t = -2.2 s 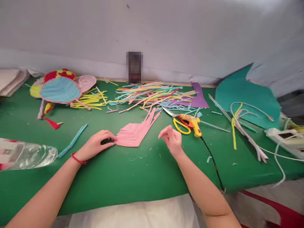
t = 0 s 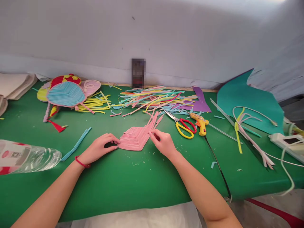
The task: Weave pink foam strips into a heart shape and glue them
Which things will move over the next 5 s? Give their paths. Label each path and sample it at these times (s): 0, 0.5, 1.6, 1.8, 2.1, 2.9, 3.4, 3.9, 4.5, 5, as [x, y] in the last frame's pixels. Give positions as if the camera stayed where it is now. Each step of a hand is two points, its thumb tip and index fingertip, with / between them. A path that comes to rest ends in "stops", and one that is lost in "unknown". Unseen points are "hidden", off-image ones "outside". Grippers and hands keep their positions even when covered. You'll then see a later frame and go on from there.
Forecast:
pink woven heart piece: [136, 137] [136, 137] [136, 138] [135, 138] [134, 138] [135, 137] [135, 137] [135, 137] [137, 137] [147, 133]
left hand: [118, 146]/[119, 144] [118, 146]/[119, 145] [118, 147]/[119, 144] [118, 146]/[119, 144] [118, 146]/[119, 144] [118, 146]/[119, 144] [118, 147]/[119, 144] [118, 147]/[119, 144] [117, 147]/[120, 143] [129, 138]/[129, 136]
right hand: [150, 134]/[148, 136] [148, 136]/[146, 138] [156, 129]/[151, 122] [145, 141]/[144, 124] unknown

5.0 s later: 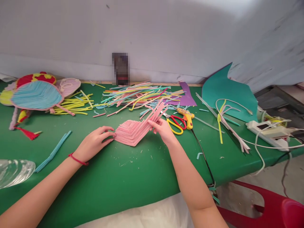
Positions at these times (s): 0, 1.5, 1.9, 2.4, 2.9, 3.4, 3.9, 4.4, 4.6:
left hand: [113, 139]/[115, 137] [114, 136]/[116, 134] [111, 133]/[116, 130] [111, 134]/[114, 134] [113, 136]/[116, 135] [113, 135]/[116, 135] [111, 134]/[115, 133] stops
right hand: [147, 121]/[148, 121] [151, 125]/[149, 122] [153, 122]/[150, 121] [151, 123]/[147, 123] [151, 123]/[147, 123] [150, 130]/[149, 130] [161, 111]/[160, 124] [162, 113]/[156, 122] [162, 113]/[155, 122]

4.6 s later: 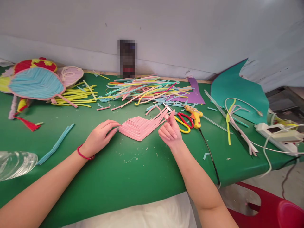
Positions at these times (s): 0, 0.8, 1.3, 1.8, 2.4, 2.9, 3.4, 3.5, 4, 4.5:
long pink strip: hidden hidden hidden hidden hidden [96, 80] [144, 110] [156, 116] [159, 133] [148, 139]
left hand: [117, 129]/[121, 127] [132, 149]/[137, 132] [125, 137]/[130, 127] [124, 99]/[122, 101] [122, 96]/[122, 103] [26, 90]/[51, 107] [105, 124]/[112, 136] [112, 128]/[117, 138] [127, 138]/[128, 148] [121, 131]/[121, 138]
right hand: [173, 110]/[165, 119] [154, 111]/[149, 110] [137, 94]/[131, 92] [130, 96]/[126, 95] [130, 97]/[127, 96] [138, 91]/[134, 83] [164, 113]/[164, 109] [173, 114]/[172, 108] [183, 114]/[176, 112] [149, 140]/[149, 143]

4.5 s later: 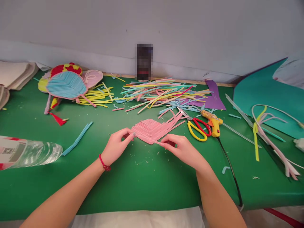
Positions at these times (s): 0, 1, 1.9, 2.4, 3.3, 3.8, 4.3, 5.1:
long pink strip: [161, 144] [154, 152] stops
left hand: [134, 133]/[134, 139] [149, 159]/[144, 138] [147, 160]/[139, 139] [147, 158]/[140, 137] [147, 158]/[141, 138] [148, 161]/[142, 140] [147, 160]/[142, 139] [147, 158]/[141, 137]
right hand: [161, 144]/[162, 147] [155, 152]/[155, 155] [155, 151]/[155, 155] [155, 151]/[155, 155] [155, 152]/[154, 154] [154, 151]/[154, 154] [153, 151]/[153, 153] [154, 149]/[155, 151]

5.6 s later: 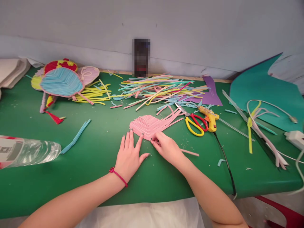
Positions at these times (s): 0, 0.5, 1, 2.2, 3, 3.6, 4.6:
long pink strip: [159, 143] [159, 145] [159, 144] [155, 136] [157, 134] [156, 136] [165, 132]
yellow hot glue gun: [210, 117] [210, 117] [210, 117] [210, 117] [209, 114] [227, 111] [203, 105]
left hand: [147, 153]/[142, 134] [147, 153]/[146, 136] [147, 153]/[145, 135] [147, 153]/[145, 136] [147, 153]/[145, 136] [146, 152]/[145, 135] [163, 135]/[158, 136]
right hand: [153, 142]/[152, 143] [153, 142]/[150, 144] [153, 141]/[150, 142] [157, 137]/[153, 138] [206, 116]/[208, 115] [225, 114]/[225, 118] [204, 113]/[201, 114]

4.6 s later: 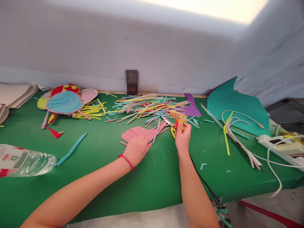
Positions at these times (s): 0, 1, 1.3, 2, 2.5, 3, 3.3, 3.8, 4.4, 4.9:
pink woven heart piece: [139, 134] [139, 134] [139, 134] [140, 141] [140, 139] [137, 127] [136, 125] stops
yellow hot glue gun: [179, 117] [192, 116] [189, 117] [172, 120] [174, 118] [164, 124] [157, 129] [153, 130] [153, 130] [156, 129]
short light blue strip: [156, 132] [177, 116] hidden hidden hidden hidden hidden hidden hidden hidden
left hand: [150, 144]/[147, 145] [174, 127]/[172, 127] [160, 127]/[159, 129] [134, 140]/[131, 135] [139, 136]/[138, 139] [137, 128]/[138, 125] [135, 128]/[138, 122] [135, 128]/[138, 120] stops
right hand: [180, 123]/[180, 124] [190, 122]/[188, 125] [188, 122]/[187, 125] [173, 123]/[175, 126] [176, 122]/[177, 125] unknown

